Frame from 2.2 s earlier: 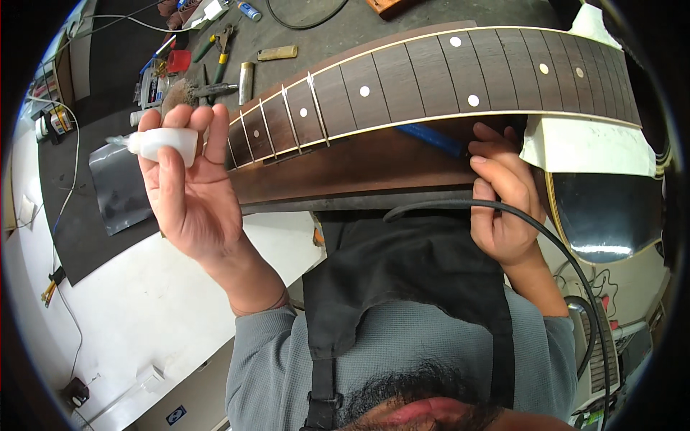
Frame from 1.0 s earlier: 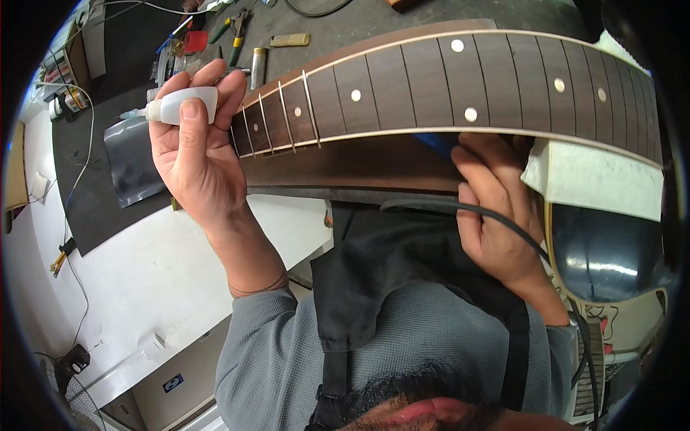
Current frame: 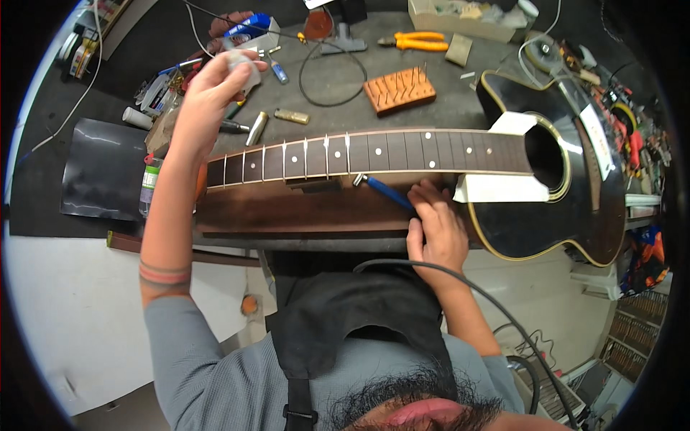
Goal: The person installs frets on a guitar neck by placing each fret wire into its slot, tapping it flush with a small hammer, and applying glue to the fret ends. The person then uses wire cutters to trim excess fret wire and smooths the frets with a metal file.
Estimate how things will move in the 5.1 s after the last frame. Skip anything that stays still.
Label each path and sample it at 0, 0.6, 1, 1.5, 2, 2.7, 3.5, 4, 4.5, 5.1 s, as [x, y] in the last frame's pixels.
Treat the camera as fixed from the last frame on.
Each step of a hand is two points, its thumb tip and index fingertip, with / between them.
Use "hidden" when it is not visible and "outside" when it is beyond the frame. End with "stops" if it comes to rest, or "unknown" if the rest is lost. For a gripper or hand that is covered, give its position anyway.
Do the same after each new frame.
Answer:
small white glue bottle: [241, 68] [290, 70] [294, 79] stops
short piece of fret wire: hidden hidden hidden hidden hidden [301, 237] [324, 217] [310, 216] [314, 221] [314, 221]
end nippers with black and red handles: hidden hidden hidden [162, 196] [162, 196] [162, 196] [164, 196] [175, 186] [130, 212] [285, 253]
left hand: [249, 66]/[260, 58] [297, 76]/[304, 68] [293, 85]/[300, 70] [187, 195]/[180, 187] [213, 217]/[206, 212] [290, 243]/[277, 241] [171, 204]/[160, 194] [181, 189]/[172, 180] [138, 200]/[138, 191] [290, 266]/[291, 234]
right hand: [420, 222]/[416, 192] [425, 228]/[422, 206] [485, 162]/[472, 145] [437, 63]/[440, 58] [442, 37]/[443, 32] [320, 236]/[315, 230] [331, 225]/[329, 216] [315, 228]/[315, 216] [317, 234]/[316, 218] [320, 234]/[313, 218]

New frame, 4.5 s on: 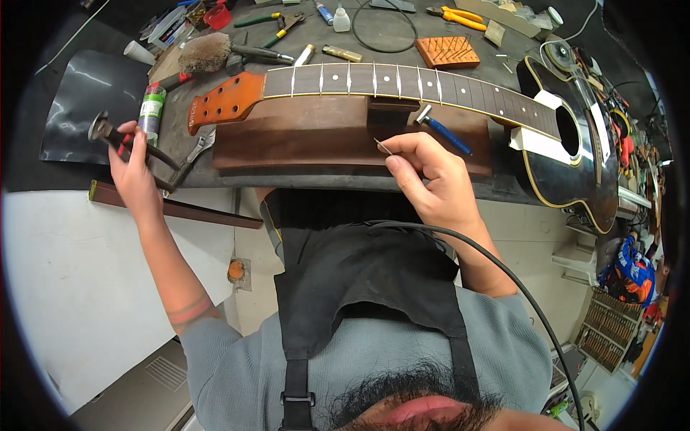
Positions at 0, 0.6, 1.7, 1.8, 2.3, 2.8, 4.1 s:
end nippers with black and red handles: [127, 142] [345, 185] [346, 188] [346, 189] [343, 197] [343, 199] [341, 194]
left hand: [139, 130]/[138, 120] [348, 200]/[351, 164] [351, 199]/[349, 177] [356, 198]/[351, 180] [370, 195]/[359, 198] [371, 199]/[361, 201] [339, 230]/[371, 178]
right hand: [389, 163]/[386, 147] [399, 160]/[393, 143] [398, 165]/[394, 145] [399, 165]/[395, 146] [395, 162]/[417, 166] [388, 160]/[413, 169] [398, 144]/[405, 134]

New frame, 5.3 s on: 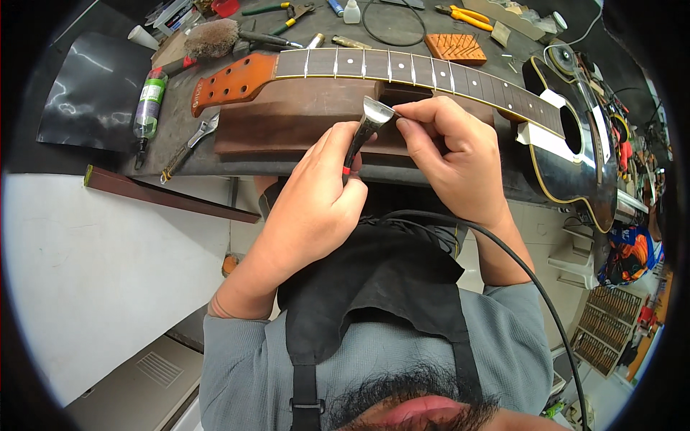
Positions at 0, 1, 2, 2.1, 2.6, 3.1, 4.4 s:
short piece of fret wire: [398, 114] [405, 119] [403, 118] [404, 117] [398, 116] [384, 121] [385, 158]
end nippers with black and red handles: [349, 163] [350, 168] [348, 169] [349, 169] [352, 170] [347, 171] [345, 207]
left hand: [351, 178]/[365, 137] [380, 164]/[373, 157] [377, 162]/[367, 161] [378, 162]/[369, 161] [376, 172]/[372, 151] [360, 170]/[368, 147] [360, 201]/[376, 181]
right hand: [403, 127]/[404, 113] [403, 133]/[430, 135] [401, 140]/[441, 135] [402, 140]/[443, 137] [400, 129]/[404, 109] [393, 135]/[393, 119] [403, 159]/[395, 153]

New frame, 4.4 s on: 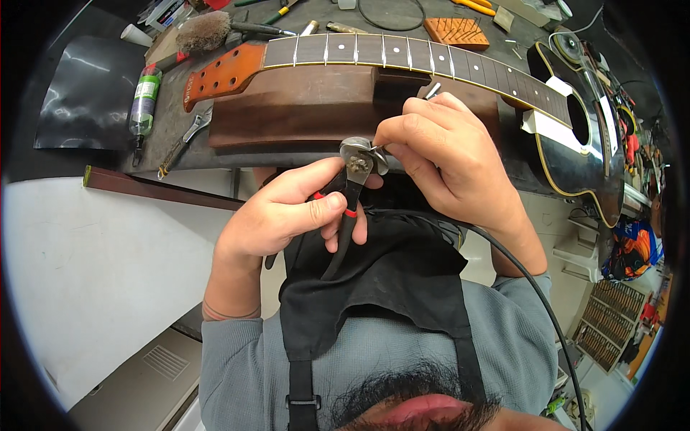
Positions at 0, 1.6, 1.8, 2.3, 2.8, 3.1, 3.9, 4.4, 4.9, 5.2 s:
short piece of fret wire: [379, 148] [387, 142] [386, 141] [392, 134] [424, 125] [423, 129] [398, 145] [400, 142] [399, 137] [402, 134]
end nippers with black and red handles: [339, 200] [343, 198] [343, 198] [342, 195] [353, 202] [353, 203] [351, 201] [355, 198] stops
left hand: [352, 194]/[373, 172] [356, 192]/[374, 173] [356, 192]/[372, 168] [355, 195]/[375, 168] [370, 198]/[391, 172] [371, 199]/[393, 176] [369, 200]/[388, 175] [371, 194]/[389, 166] [368, 188]/[389, 167] [372, 192]/[390, 163]
right hand: [399, 148]/[389, 142] [402, 143]/[395, 132] [402, 143]/[397, 129] [409, 130]/[410, 115] [431, 126]/[419, 112] [426, 131]/[414, 118] [408, 147]/[414, 136] [404, 145]/[419, 136] [403, 145]/[417, 136] [407, 140]/[419, 131]

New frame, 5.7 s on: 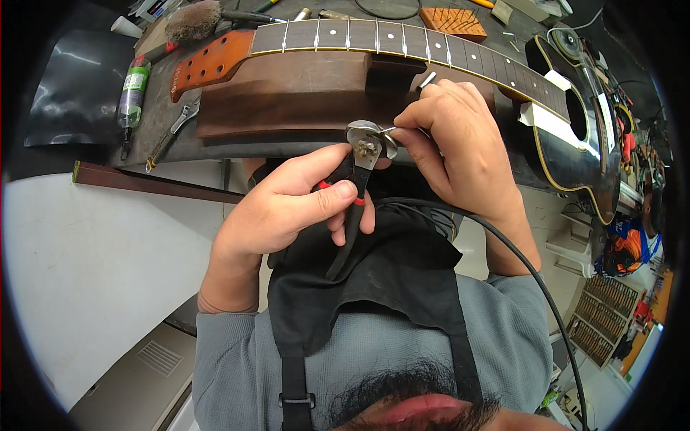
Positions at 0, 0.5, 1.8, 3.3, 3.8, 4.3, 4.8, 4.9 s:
short piece of fret wire: [392, 129] [389, 126] [391, 130] [437, 102] [457, 113] [441, 111] [454, 105] [456, 104]
end nippers with black and red handles: [345, 189] [343, 186] [342, 189] [89, 129] [152, 102] stops
left hand: [362, 181]/[383, 155] [360, 176]/[381, 154] [360, 179]/[381, 162] [80, 112]/[89, 103] [133, 76]/[126, 75] [288, 79]/[272, 55] [447, 112]/[426, 73] [448, 108]/[420, 67]
right hand: [397, 135]/[411, 125] [395, 132]/[410, 123] [397, 134]/[412, 123] [445, 106]/[434, 108] [468, 103]/[458, 115] [453, 101]/[449, 106] [459, 110]/[449, 95] [448, 142]/[458, 80]

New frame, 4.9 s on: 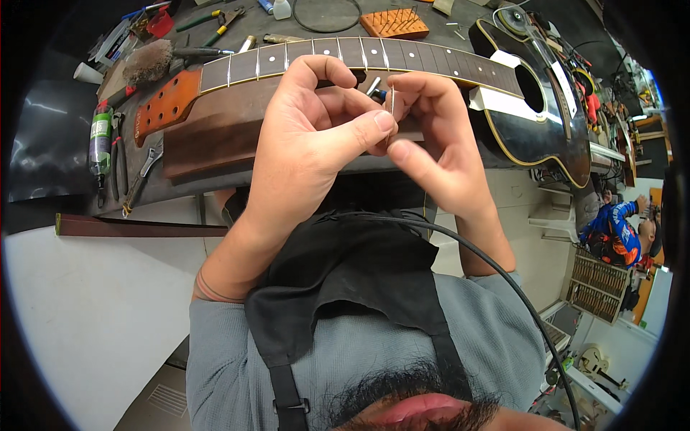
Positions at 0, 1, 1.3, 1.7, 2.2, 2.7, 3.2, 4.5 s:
short piece of fret wire: [392, 106] [424, 63] [423, 63] [428, 67] [429, 67] [429, 67] [425, 67] [408, 61]
left hand: [384, 112]/[352, 78] [329, 123]/[320, 117] [323, 132]/[322, 109] [322, 141]/[323, 119] unknown
right hand: [391, 144]/[392, 82] [431, 87]/[420, 39] [429, 88]/[417, 42] [434, 94]/[422, 47] unknown

